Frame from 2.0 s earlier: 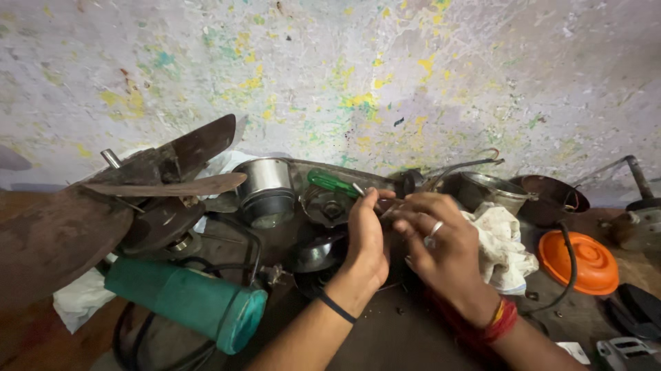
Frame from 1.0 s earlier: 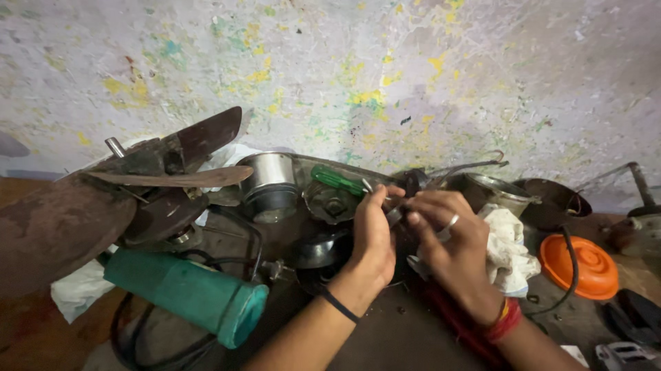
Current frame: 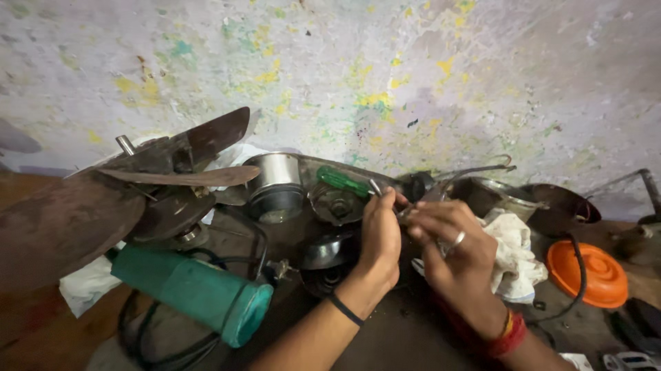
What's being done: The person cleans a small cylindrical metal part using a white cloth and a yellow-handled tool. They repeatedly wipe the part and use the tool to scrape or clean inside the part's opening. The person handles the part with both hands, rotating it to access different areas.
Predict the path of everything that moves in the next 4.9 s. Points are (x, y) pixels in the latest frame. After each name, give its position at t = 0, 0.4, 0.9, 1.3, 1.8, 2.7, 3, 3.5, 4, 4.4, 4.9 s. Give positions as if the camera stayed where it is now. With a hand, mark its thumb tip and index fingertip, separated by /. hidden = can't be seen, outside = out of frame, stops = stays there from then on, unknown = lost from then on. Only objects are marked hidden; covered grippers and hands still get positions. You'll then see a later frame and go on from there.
metal rotor with shaft: (400, 211) (403, 216) (403, 217) (409, 219) (416, 211) (406, 212) (410, 213) (400, 200) (417, 207) (433, 202) (439, 203)
brown sandpaper piece: (410, 213) (419, 209) (413, 212) (431, 203) (444, 197) (443, 199) (442, 200) (430, 214) (441, 207) (454, 201) (454, 195)
left hand: (387, 192)/(401, 202) (389, 191)/(404, 205) (391, 191)/(405, 206) (393, 190)/(412, 205) (398, 187)/(421, 192) (392, 191)/(406, 194) (393, 193)/(407, 192) (382, 185)/(389, 184) (403, 191)/(408, 189) (436, 207)/(432, 180) (434, 206)/(443, 189)
right hand: (415, 225)/(414, 214) (420, 220)/(421, 208) (419, 224)/(417, 212) (440, 207)/(435, 199) (448, 204)/(443, 197) (450, 205)/(445, 199) (449, 205)/(443, 201) (441, 210)/(431, 211) (449, 206)/(436, 203) (463, 197)/(453, 198) (449, 214)/(454, 197)

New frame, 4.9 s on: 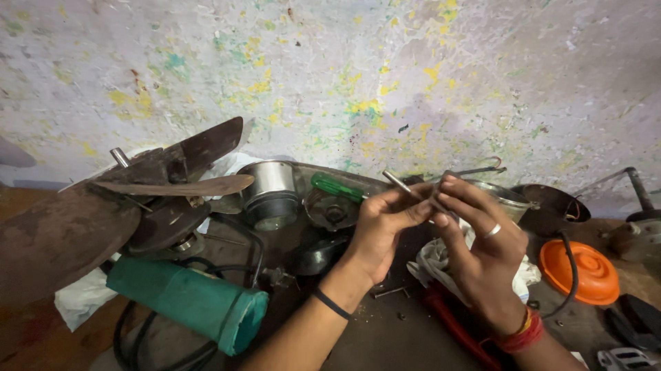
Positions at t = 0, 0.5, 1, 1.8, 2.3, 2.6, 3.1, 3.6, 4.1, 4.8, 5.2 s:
metal rotor with shaft: (429, 204) (425, 202) (433, 202) (411, 200) (396, 209) (393, 208) (392, 207) (394, 192) (381, 181) (374, 180) (382, 179)
white cloth: (521, 268) (521, 268) (521, 268) (521, 268) (521, 268) (521, 268) (521, 268) (521, 268) (521, 268) (456, 265) (410, 235)
brown sandpaper piece: (442, 196) (442, 196) (448, 197) (432, 201) (425, 190) (424, 186) (420, 187) (455, 197) (378, 290) stops
left hand: (424, 207)/(432, 190) (420, 201)/(426, 188) (425, 205)/(429, 193) (392, 184)/(422, 195) (385, 186)/(407, 194) (382, 187)/(404, 195) (379, 188)/(400, 195) (371, 170)/(400, 182) (349, 167)/(387, 177) (347, 168)/(372, 173) (353, 173)/(382, 174)
right hand: (438, 214)/(442, 197) (448, 201)/(445, 192) (450, 200)/(445, 193) (436, 220)/(437, 211) (416, 235)/(416, 220) (411, 232)/(410, 214) (410, 230)/(407, 213) (465, 200)/(459, 187) (406, 242)/(406, 229) (453, 239)/(467, 230) (441, 231)/(442, 206)

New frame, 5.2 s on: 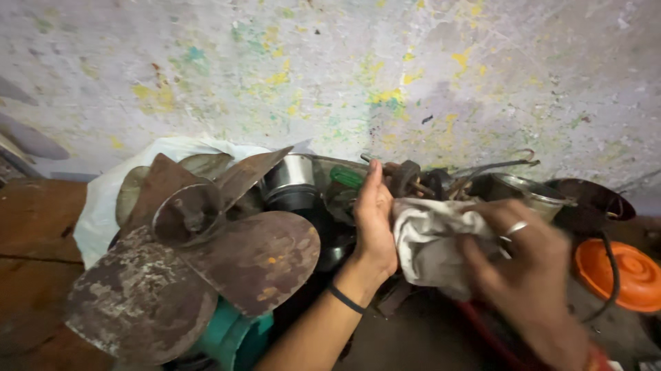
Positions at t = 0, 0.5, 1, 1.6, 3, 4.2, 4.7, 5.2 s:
metal rotor with shaft: (405, 177) (418, 189) (427, 196) (426, 192) (428, 192) (419, 186) (417, 184) (435, 190)
white cloth: (436, 242) (412, 241) (414, 259) (419, 272) (452, 236) (503, 267) (489, 231) (465, 250)
left hand: (373, 170)/(404, 171) (381, 171)/(420, 181) (385, 178)/(432, 178) (370, 166)/(434, 173) (410, 179)/(416, 183) (394, 167)/(427, 175) (393, 174)/(412, 166) (421, 181)/(427, 181)
right hand: (470, 236)/(471, 209) (424, 261)/(409, 223) (430, 269)/(406, 241) (437, 276)/(411, 255) (467, 219)/(452, 194) (495, 240)/(490, 231) (526, 198)/(519, 186) (490, 205)/(465, 204)

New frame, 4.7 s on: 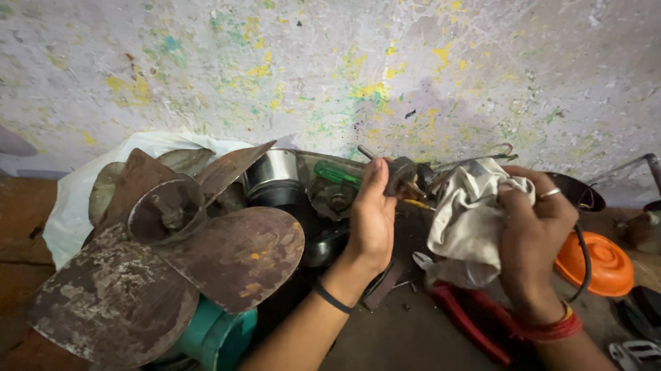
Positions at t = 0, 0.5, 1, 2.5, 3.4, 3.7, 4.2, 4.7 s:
metal rotor with shaft: (400, 177) (417, 182) (425, 184) (427, 190) (435, 190) (425, 191) (432, 186) (427, 184)
white cloth: (470, 222) (445, 240) (443, 265) (431, 261) (452, 277) (446, 281) (451, 276) (445, 273)
left hand: (376, 167)/(396, 160) (404, 173)/(410, 174) (435, 188)/(424, 181) (448, 197)/(432, 169) (449, 196)/(437, 173) (437, 184)/(421, 185) (444, 195)/(433, 168) (435, 187)/(427, 164)
right hand: (506, 190)/(499, 178) (471, 197)/(447, 196) (443, 204)/(431, 199) (447, 205)/(448, 189) (454, 202)/(449, 196) (438, 217)/(437, 198) (450, 204)/(445, 198) (447, 205)/(440, 207)

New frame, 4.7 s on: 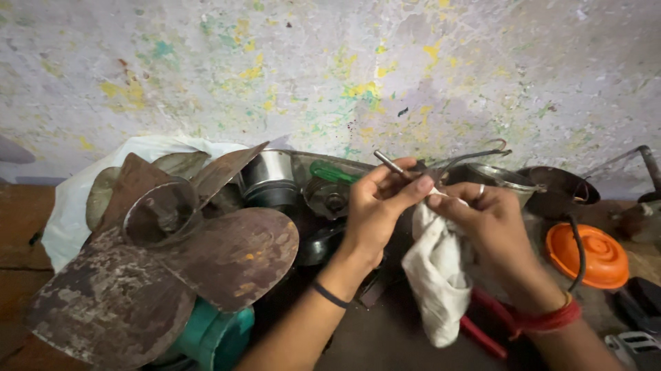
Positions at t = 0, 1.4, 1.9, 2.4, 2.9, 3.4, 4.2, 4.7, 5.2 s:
metal rotor with shaft: (418, 182) (368, 160) (375, 168) (371, 169) (373, 171) (384, 176) (412, 186) (401, 187) (405, 183)
white cloth: (438, 270) (488, 249) (512, 244) (557, 233) (525, 248) (514, 219) (445, 225) (447, 225) (439, 213)
left hand: (425, 185)/(418, 163) (359, 149)/(363, 144) (360, 150)/(376, 156) (350, 147)/(375, 159) (354, 150)/(374, 162) (370, 157)/(385, 164) (405, 175)/(413, 183) (381, 163)/(403, 169) (396, 170)/(405, 177)
right hand: (438, 203)/(432, 205) (505, 173)/(516, 165) (512, 183)/(533, 165) (456, 242)/(459, 225) (512, 270)/(502, 233) (480, 194)/(480, 177) (440, 221)/(442, 211) (443, 211)/(461, 202) (447, 211)/(459, 187)

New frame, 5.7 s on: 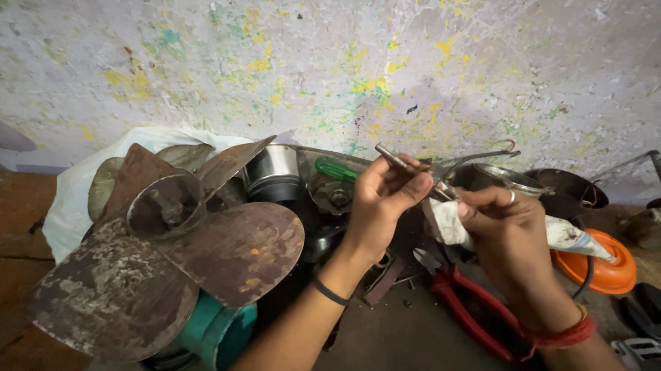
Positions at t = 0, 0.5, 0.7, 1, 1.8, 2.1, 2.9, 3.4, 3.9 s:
metal rotor with shaft: (423, 179) (434, 179) (423, 183) (431, 180) (415, 188) (420, 181) (388, 165) (378, 178) (404, 188)
white cloth: (454, 222) (455, 221) (450, 219) (458, 226) (451, 232) (461, 223) (506, 209) stops
brown sandpaper piece: (384, 281) (384, 281) (384, 281) (384, 281) (384, 281) (384, 281) (374, 288) (419, 202) (437, 192)
left hand: (426, 179)/(420, 170) (437, 188)/(424, 173) (429, 173)/(418, 181) (432, 186)/(423, 163) (424, 175)/(423, 178) (422, 172)/(421, 166) (386, 150)/(385, 151) (372, 157)/(388, 175) (421, 166)/(424, 181)
right hand: (459, 206)/(455, 197) (465, 204)/(463, 194) (459, 203)/(458, 195) (471, 201)/(466, 194) (456, 213)/(454, 202) (475, 200)/(467, 193) (396, 297)/(380, 281) (428, 223)/(425, 202) (441, 204)/(445, 189)

